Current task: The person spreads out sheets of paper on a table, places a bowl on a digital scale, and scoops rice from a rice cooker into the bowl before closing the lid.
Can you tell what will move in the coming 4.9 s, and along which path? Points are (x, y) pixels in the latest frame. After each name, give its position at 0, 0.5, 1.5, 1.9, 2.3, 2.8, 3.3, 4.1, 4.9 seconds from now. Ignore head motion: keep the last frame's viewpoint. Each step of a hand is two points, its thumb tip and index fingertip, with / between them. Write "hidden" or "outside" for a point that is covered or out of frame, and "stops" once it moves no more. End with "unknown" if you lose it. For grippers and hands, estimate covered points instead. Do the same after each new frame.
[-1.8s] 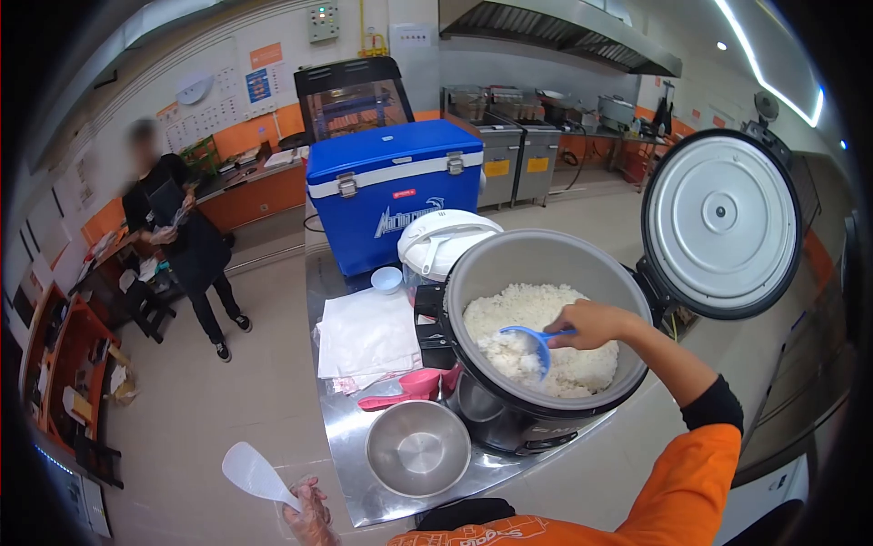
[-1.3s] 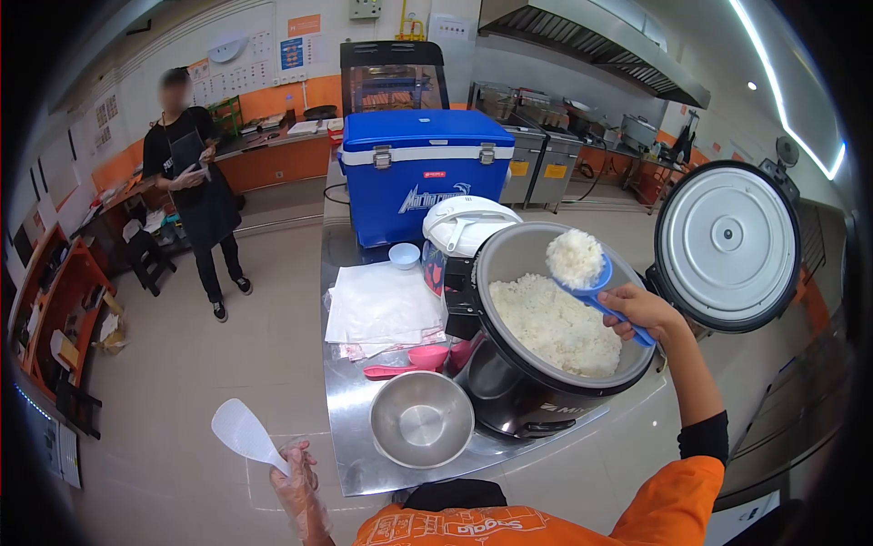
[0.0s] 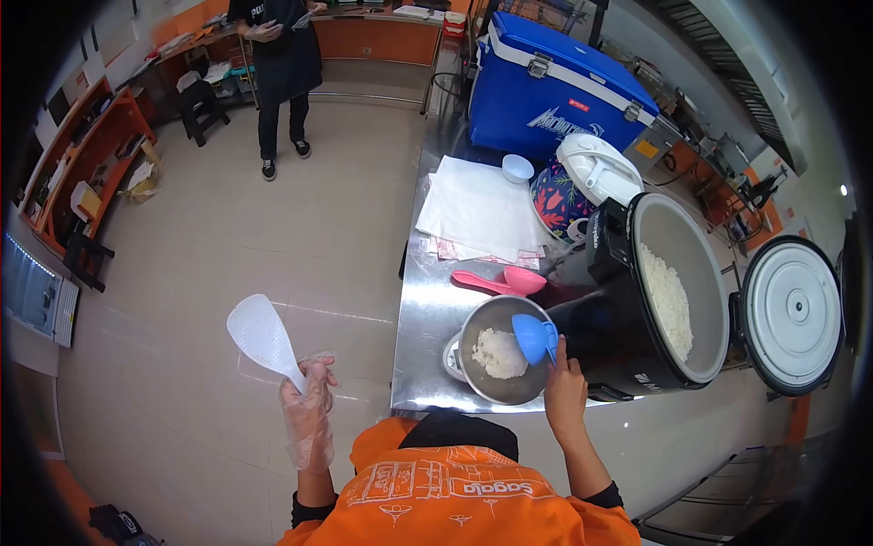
blue plastic scoop: (537, 339) (752, 306) (638, 266) (636, 304) (694, 310) (721, 318) (560, 353) (544, 336) (567, 331)
wide white rice paddle: (266, 339) (344, 314) (346, 382) (354, 356) (367, 331) (361, 312) (376, 315) (419, 317) (406, 316)
left hand: (318, 360)/(328, 362) (394, 350)/(397, 352) (392, 388)/(391, 390) (403, 371)/(399, 376) (414, 352)/(413, 356) (409, 343)/(406, 345) (422, 361)/(418, 358) (465, 360)/(456, 360) (446, 346)/(443, 362)
right hand: (553, 367)/(565, 339) (750, 346)/(754, 327) (655, 281)/(654, 279) (653, 314)/(649, 306) (702, 325)/(692, 337) (730, 343)/(719, 364) (567, 383)/(577, 358) (562, 369)/(572, 336) (581, 368)/(593, 344)

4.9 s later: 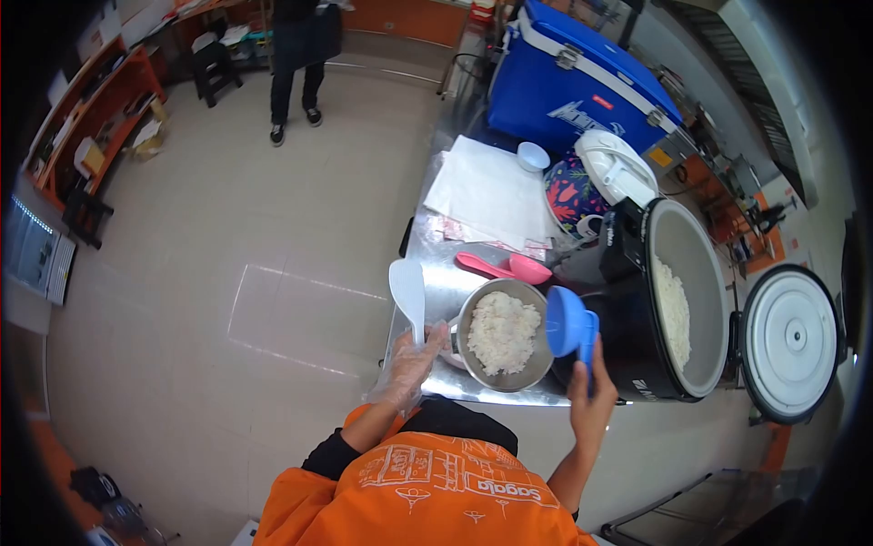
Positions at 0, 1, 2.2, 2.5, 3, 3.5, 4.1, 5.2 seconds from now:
blue plastic scoop: (572, 326) (775, 324) (543, 348) (547, 344) (509, 286) (389, 270) (384, 285) (522, 291)
wide white rice paddle: (408, 293) (356, 299) (469, 302) (453, 286) (443, 322) (344, 334) (319, 300) (481, 256)
slim white rice spoon: (612, 175) (612, 175) (612, 175) (612, 175) (612, 175) (616, 172) (611, 172) (541, 381)
left hand: (446, 328)/(441, 344) (407, 321)/(405, 329) (452, 342)/(453, 345) (460, 335)/(457, 341) (470, 368)/(474, 350) (365, 372)/(366, 362) (351, 330)/(345, 312) (479, 297)/(467, 288)
right hand: (582, 366)/(596, 343) (771, 367)/(770, 351) (557, 384)/(568, 362) (555, 382)/(565, 362) (482, 338)/(475, 317) (601, 179)/(609, 183) (582, 177)/(583, 177) (557, 417)/(548, 431)

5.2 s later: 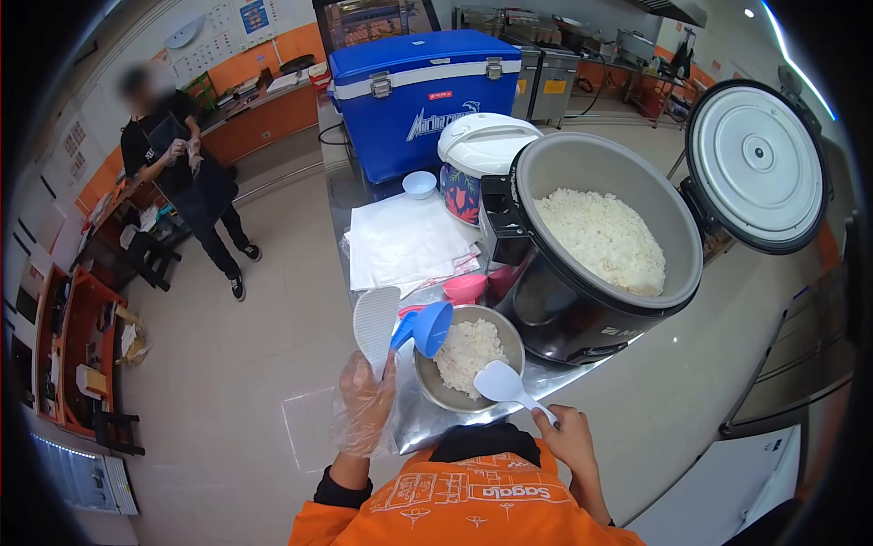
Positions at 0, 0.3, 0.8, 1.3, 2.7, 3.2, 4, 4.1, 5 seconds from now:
blue plastic scoop: (428, 329) (432, 335) (439, 338) (439, 341) (309, 377) (293, 383) (265, 400) (264, 399) (255, 413)
wide white rice paddle: (375, 325) (400, 320) (413, 316) (407, 319) (272, 436) (260, 438) (253, 456) (253, 457) (245, 471)
slim white rice spoon: (506, 386) (503, 383) (489, 371) (498, 373) (413, 284) (415, 288) (421, 217) (432, 211) (477, 155)
left hand: (393, 358)/(381, 355) (398, 364)/(386, 351) (410, 357)/(397, 352) (410, 358)/(393, 357) (301, 431)/(304, 441) (288, 436)/(292, 447) (274, 451)/(282, 454) (273, 450)/(282, 452) (265, 464)/(276, 459)
right hand: (537, 410)/(542, 424) (531, 407)/(537, 418) (516, 392)/(523, 400) (527, 394)/(535, 404) (443, 329)/(434, 342) (432, 337)/(420, 337) (402, 272)/(406, 279) (410, 268)/(409, 270) (448, 177)/(445, 179)

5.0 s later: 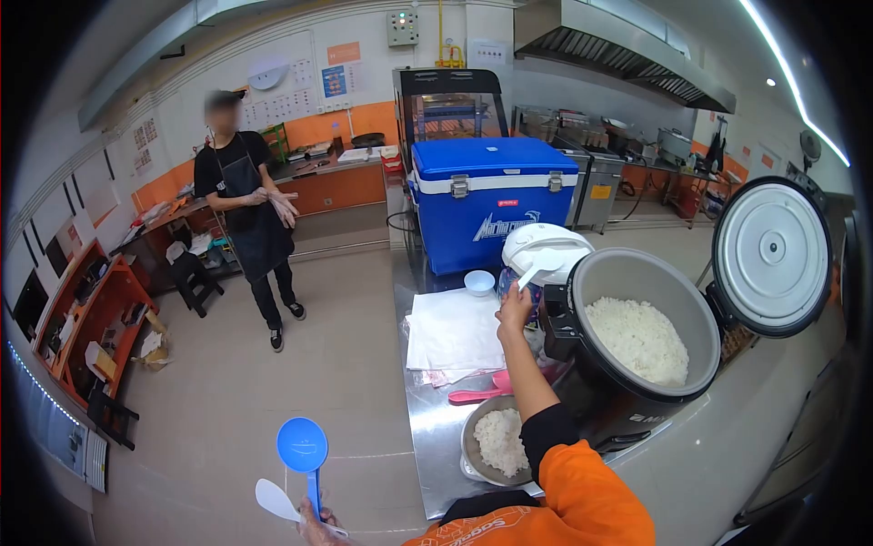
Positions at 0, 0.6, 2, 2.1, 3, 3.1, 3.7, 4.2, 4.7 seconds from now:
blue plastic scoop: (304, 453) (308, 449) (672, 267) (653, 294) (598, 325) (600, 334) (622, 326) (645, 315) (672, 306)
wide white rice paddle: (278, 501) (282, 499) (340, 439) (343, 452) (386, 465) (386, 464) (386, 492) (374, 481) (310, 450)
left hand: (302, 499)/(313, 498) (306, 494)/(314, 493) (373, 450)/(375, 446) (373, 459)/(375, 457) (415, 468)/(413, 466) (416, 467)/(410, 465) (422, 490)/(413, 486) (407, 480)/(401, 477) (340, 458)/(343, 455)
right hand: (513, 281)/(510, 282) (523, 270)/(520, 273) (696, 289)/(701, 286) (678, 309)/(685, 308) (629, 331)/(622, 332) (631, 338)/(626, 339) (646, 329)/(652, 332) (665, 324)/(675, 331) (694, 332)/(699, 354)

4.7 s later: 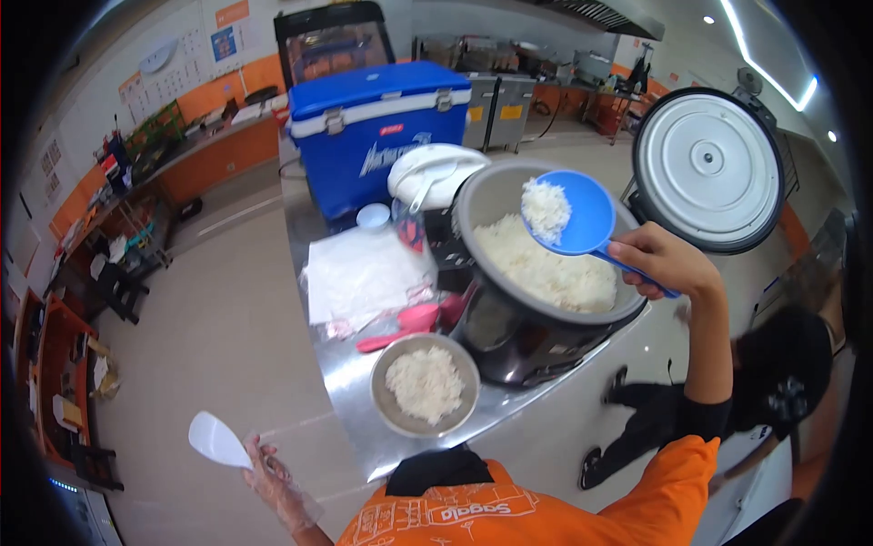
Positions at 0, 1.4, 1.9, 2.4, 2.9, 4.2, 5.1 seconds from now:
blue plastic scoop: (577, 218) (468, 372) (460, 372) (461, 369) (468, 378) (502, 232) (538, 226)
wide white rice paddle: (220, 441) (191, 487) (198, 488) (197, 493) (207, 485) (273, 443) (222, 429)
left hand: (248, 443)/(254, 437) (211, 488)/(220, 485) (220, 492)/(229, 489) (217, 495)/(227, 491) (230, 487)/(239, 484) (309, 439)/(316, 442) (251, 428)/(256, 423)
right hand: (611, 250)/(622, 276) (490, 405)/(499, 396) (483, 401)/(492, 380) (481, 402)/(494, 380) (494, 412)/(503, 388) (531, 237)/(534, 245) (589, 249)/(584, 256)

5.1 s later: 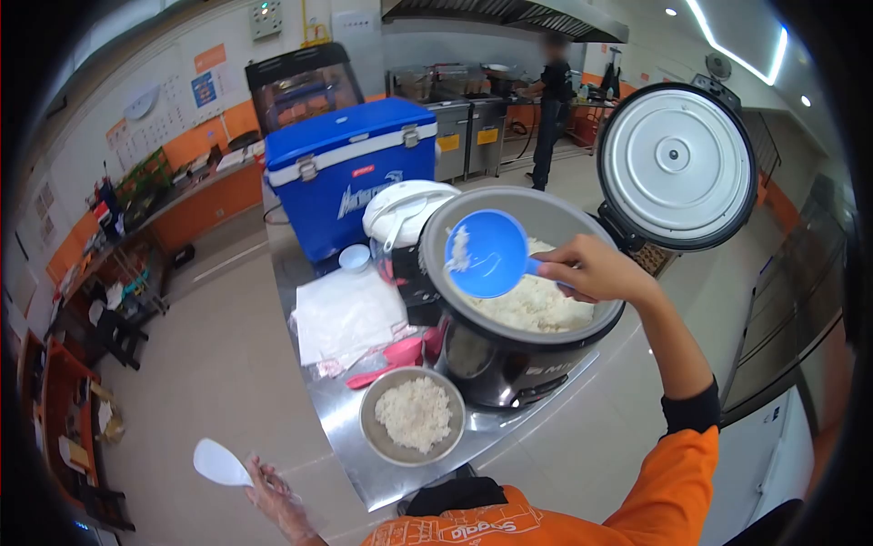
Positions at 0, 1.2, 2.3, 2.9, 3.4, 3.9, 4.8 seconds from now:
blue plastic scoop: (492, 255) (768, 266) (757, 237) (578, 353) (581, 185) (522, 217) (540, 220)
wide white rice paddle: (221, 464) (217, 470) (255, 412) (218, 452) (225, 456) (239, 448) (284, 473)
large rice cooker lid: (677, 164) (677, 164) (632, 136) (518, 235) (514, 250) stops
left hand: (247, 463)/(253, 459) (244, 469)/(253, 466) (288, 411)/(295, 408) (249, 450)/(258, 446) (256, 455)/(264, 450) (271, 446)/(276, 443) (307, 488)/(314, 488)
right hand: (545, 271)/(543, 277) (731, 273)/(731, 284) (704, 193)/(726, 179) (593, 318)/(608, 274) (590, 243)/(603, 211) (544, 257)/(549, 243) (441, 447)/(451, 417)

